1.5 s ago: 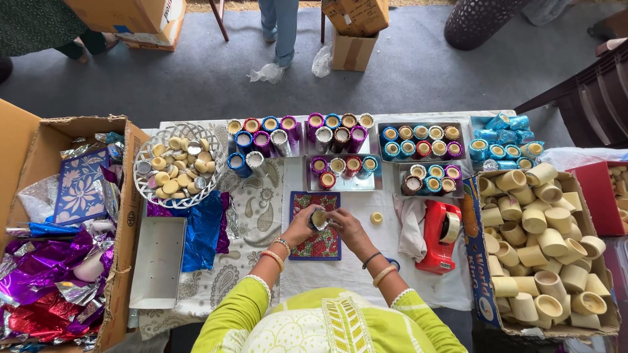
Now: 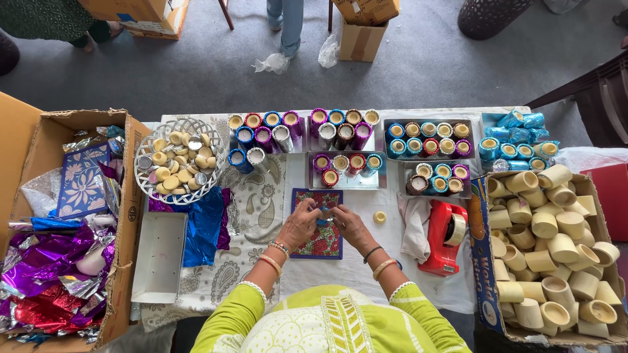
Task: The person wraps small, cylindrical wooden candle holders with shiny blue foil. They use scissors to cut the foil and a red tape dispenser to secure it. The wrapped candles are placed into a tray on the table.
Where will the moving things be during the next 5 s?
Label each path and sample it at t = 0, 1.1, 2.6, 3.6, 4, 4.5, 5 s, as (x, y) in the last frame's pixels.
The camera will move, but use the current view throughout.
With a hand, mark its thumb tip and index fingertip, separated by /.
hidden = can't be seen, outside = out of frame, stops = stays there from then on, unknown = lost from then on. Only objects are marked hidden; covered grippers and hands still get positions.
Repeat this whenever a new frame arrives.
left hand: (314, 221)/(318, 215) (320, 223)/(324, 217) (316, 217)/(319, 209) (313, 231)/(319, 223) (314, 231)/(320, 224) (313, 236)/(322, 222) (313, 236)/(322, 223)
right hand: (332, 221)/(330, 213) (335, 225)/(336, 215) (329, 228)/(326, 223) (326, 231)/(327, 219) (325, 234)/(323, 215) (331, 226)/(327, 214) (333, 228)/(325, 216)

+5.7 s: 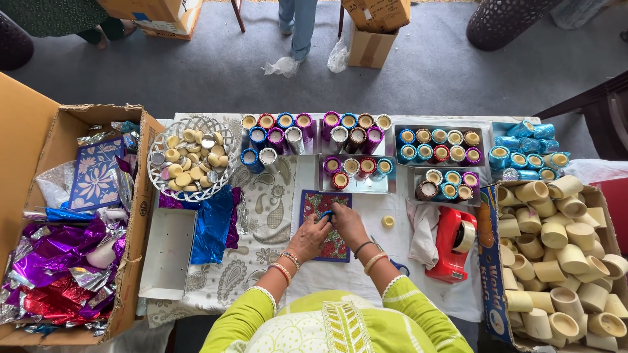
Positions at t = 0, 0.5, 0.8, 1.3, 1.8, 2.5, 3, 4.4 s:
left hand: (322, 238)/(331, 224) (321, 236)/(329, 223) (321, 232)/(328, 216) (321, 227)/(326, 217) (315, 223)/(326, 219) (324, 218)/(324, 214) (321, 217)/(324, 213) (310, 222)/(324, 215)
right hand: (333, 216)/(335, 211) (337, 214)/(341, 209) (335, 228)/(333, 220) stops

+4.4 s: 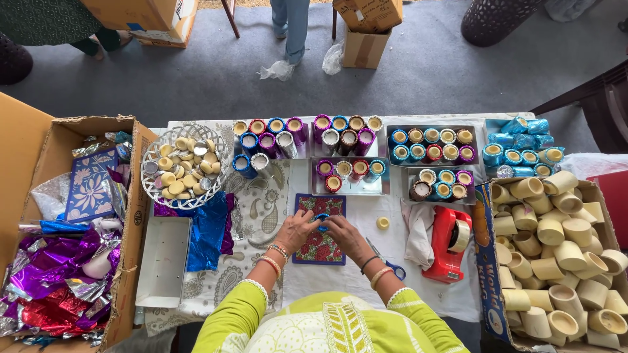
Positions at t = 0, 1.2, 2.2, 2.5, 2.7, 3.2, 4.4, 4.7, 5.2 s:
small round wooden insert: (383, 223) (383, 223) (383, 223) (383, 223) (383, 223) (383, 223) (381, 223) (350, 223) (322, 224)
left hand: (304, 227)/(318, 219) (314, 233)/(322, 222) (314, 234)/(321, 214) (314, 236)/(322, 216) (313, 237)/(321, 217) (307, 231)/(319, 217) (311, 236)/(323, 219) (313, 238)/(323, 219) (316, 235)/(315, 218)
right hand: (328, 233)/(324, 224) (329, 230)/(326, 221) (333, 232)/(328, 218) (331, 214)/(329, 208) (326, 216)/(327, 211) (327, 217)/(328, 211) (382, 230)/(382, 215) (345, 228)/(349, 216) (322, 230)/(322, 218)

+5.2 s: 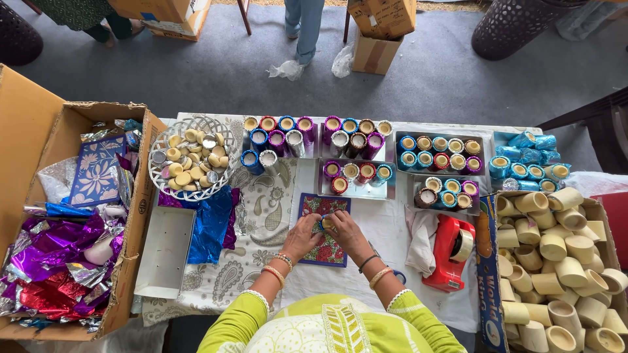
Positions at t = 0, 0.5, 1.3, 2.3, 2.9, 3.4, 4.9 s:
blue foil-wrapped candle holder: (323, 226) (325, 224) (326, 223) (361, 191) (358, 182) stops
small round wooden insert: (327, 224) (327, 222) (327, 222) (362, 190) (358, 180) stops
left hand: (320, 235)/(319, 218) (322, 232)/(320, 218) (325, 235)/(322, 211) (296, 237)/(293, 216) (294, 235)/(293, 216) (294, 235)/(293, 215) (252, 273)/(250, 269)
right hand: (326, 230)/(327, 218) (331, 227)/(330, 221) (333, 220)/(337, 220) (353, 199)/(366, 183) (352, 188)/(366, 173) (361, 207)/(377, 197) (384, 260)/(384, 252)

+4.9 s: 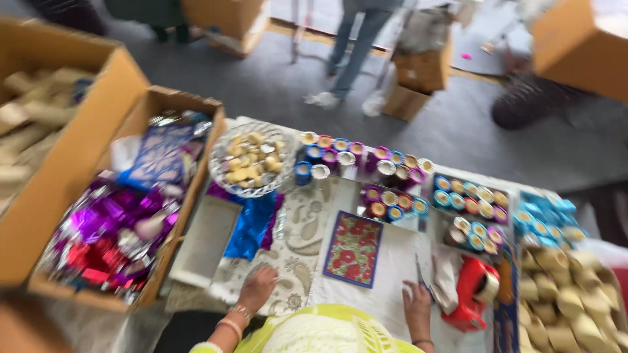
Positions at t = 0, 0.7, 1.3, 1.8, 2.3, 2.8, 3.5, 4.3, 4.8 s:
bare wooden candle holder: hidden hidden (549, 308) (384, 263) (334, 258) (341, 259) (338, 257) (345, 255) (358, 263)
pale pink wiping cloth: (446, 279) (446, 279) (446, 279) (446, 279) (435, 257) (371, 244) (360, 285) (361, 278) (352, 286)
left hand: (275, 281)/(275, 278) (287, 262)/(284, 260) (294, 266)/(292, 260) (386, 253)/(390, 248) (354, 269)/(352, 253) (362, 273)/(366, 252) (352, 267)/(354, 246) (362, 268)/(362, 245) (373, 279)/(377, 249)
right hand: (404, 290)/(405, 282) (528, 318)/(544, 319) (546, 297)/(563, 295) (391, 262)/(408, 251) (436, 267)/(439, 251) (365, 268)/(360, 258) (356, 265)/(349, 259) (364, 250)/(357, 249) (360, 258)/(350, 260)

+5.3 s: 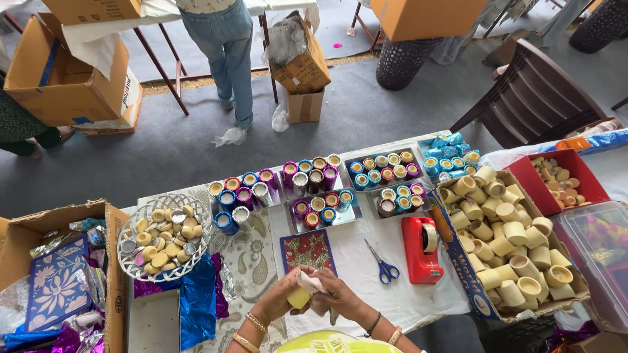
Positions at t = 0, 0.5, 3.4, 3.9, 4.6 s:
bare wooden candle holder: (300, 295) (328, 279) (344, 247) stops
pale pink wiping cloth: (314, 286) (342, 289) (349, 267) (281, 282) (283, 301)
small round wooden insert: hidden hidden (141, 259) (280, 259) (280, 257)
left hand: (292, 277)/(313, 273) (337, 293)/(333, 269) (150, 255)/(139, 262) (276, 250)/(278, 260) (273, 240)/(283, 247)
right hand: (313, 297)/(307, 281) (355, 266)/(345, 261) (357, 278)/(355, 267) (292, 281)/(284, 266) (290, 295)/(284, 284)

